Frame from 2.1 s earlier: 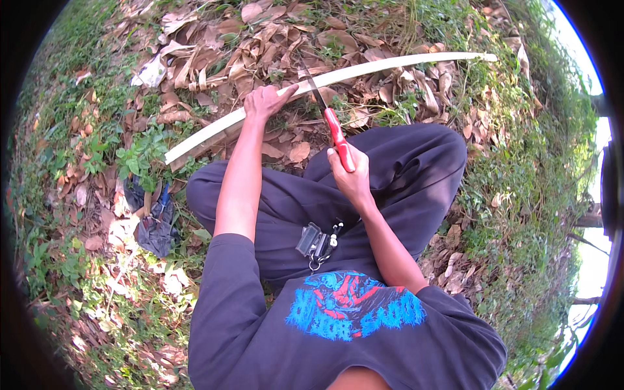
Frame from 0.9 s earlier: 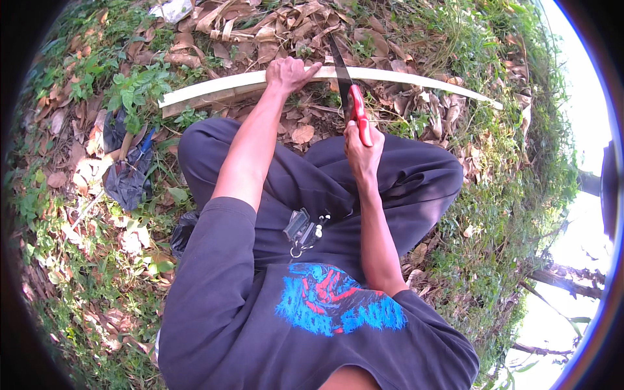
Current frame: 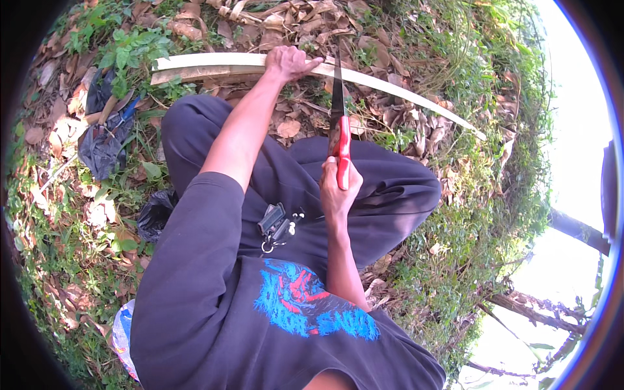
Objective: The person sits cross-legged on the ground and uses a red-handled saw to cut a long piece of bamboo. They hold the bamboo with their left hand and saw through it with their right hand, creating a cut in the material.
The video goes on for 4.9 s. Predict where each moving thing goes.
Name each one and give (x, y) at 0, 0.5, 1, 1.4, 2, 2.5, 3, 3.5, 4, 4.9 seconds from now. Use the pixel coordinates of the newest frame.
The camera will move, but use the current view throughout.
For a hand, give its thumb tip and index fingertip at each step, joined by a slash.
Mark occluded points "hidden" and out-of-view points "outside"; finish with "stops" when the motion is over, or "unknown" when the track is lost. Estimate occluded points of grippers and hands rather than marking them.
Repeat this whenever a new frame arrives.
red-handled saw: (340, 119) (343, 121) (343, 122) (338, 115) (339, 125) (343, 101) (331, 94) (344, 94) (348, 94) (341, 122)
long pale bamboo strip: (330, 70) (329, 70) (331, 70) (336, 73) (372, 80) (363, 84) (359, 81) (357, 77) stops
left hand: (321, 60)/(293, 68) (320, 60)/(293, 68) (318, 59)/(293, 65) (318, 61)/(293, 66) (309, 57)/(286, 62) (304, 61)/(288, 68) (305, 57)/(289, 64) (304, 55)/(289, 63) stops
right hand: (332, 155)/(326, 163) (337, 156)/(330, 166) (333, 158)/(328, 169) (328, 152)/(324, 163) (326, 160)/(325, 171) (330, 132)/(329, 143) (305, 132)/(312, 134) (332, 128)/(329, 140) (337, 129)/(334, 140) (329, 152)/(324, 160)

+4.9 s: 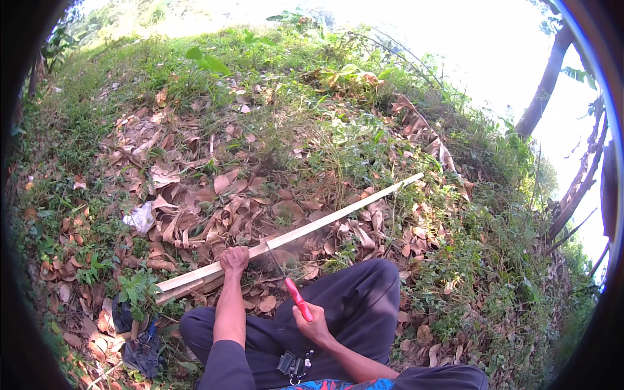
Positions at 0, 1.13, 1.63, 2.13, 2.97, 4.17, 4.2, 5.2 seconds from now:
red-handled saw: (288, 281) (273, 263) (271, 266) (274, 264) (277, 265) (275, 256) (274, 256) (281, 273)
long pale bamboo strip: (288, 237) (297, 236) (305, 235) (308, 236) (308, 236) (275, 243) stops
left hand: (242, 247)/(239, 256) (237, 251)/(233, 258) (235, 240)/(227, 236) unknown
right hand: (293, 304)/(296, 310) (277, 287)/(280, 290) (276, 291)/(279, 294) (277, 291)/(282, 295) (279, 293)/(284, 296) (282, 281)/(286, 289) (281, 281)/(286, 288) (287, 300)/(292, 308)

